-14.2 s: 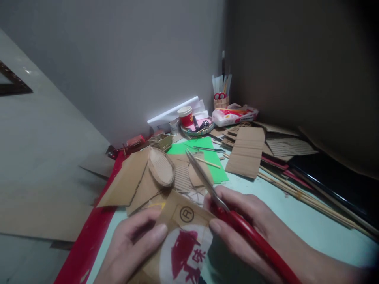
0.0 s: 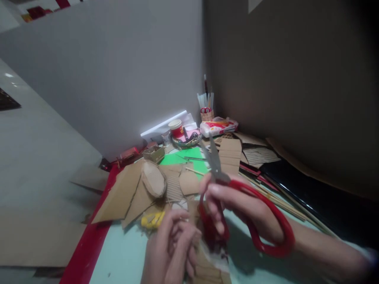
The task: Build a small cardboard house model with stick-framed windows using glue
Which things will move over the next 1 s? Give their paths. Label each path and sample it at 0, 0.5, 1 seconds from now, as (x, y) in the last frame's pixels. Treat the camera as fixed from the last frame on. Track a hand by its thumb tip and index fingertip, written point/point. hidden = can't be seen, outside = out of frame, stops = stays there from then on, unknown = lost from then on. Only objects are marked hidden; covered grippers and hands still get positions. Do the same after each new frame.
red-handled scissors: (220, 181) (206, 195) (214, 182)
cardboard piece with red and white printed logo: (208, 248) (209, 249) (195, 247)
left hand: (188, 217)/(187, 217) (194, 227)/(192, 214) (195, 220)/(189, 207)
right hand: (205, 185)/(205, 201) (209, 200)/(205, 198) (196, 193)/(200, 189)

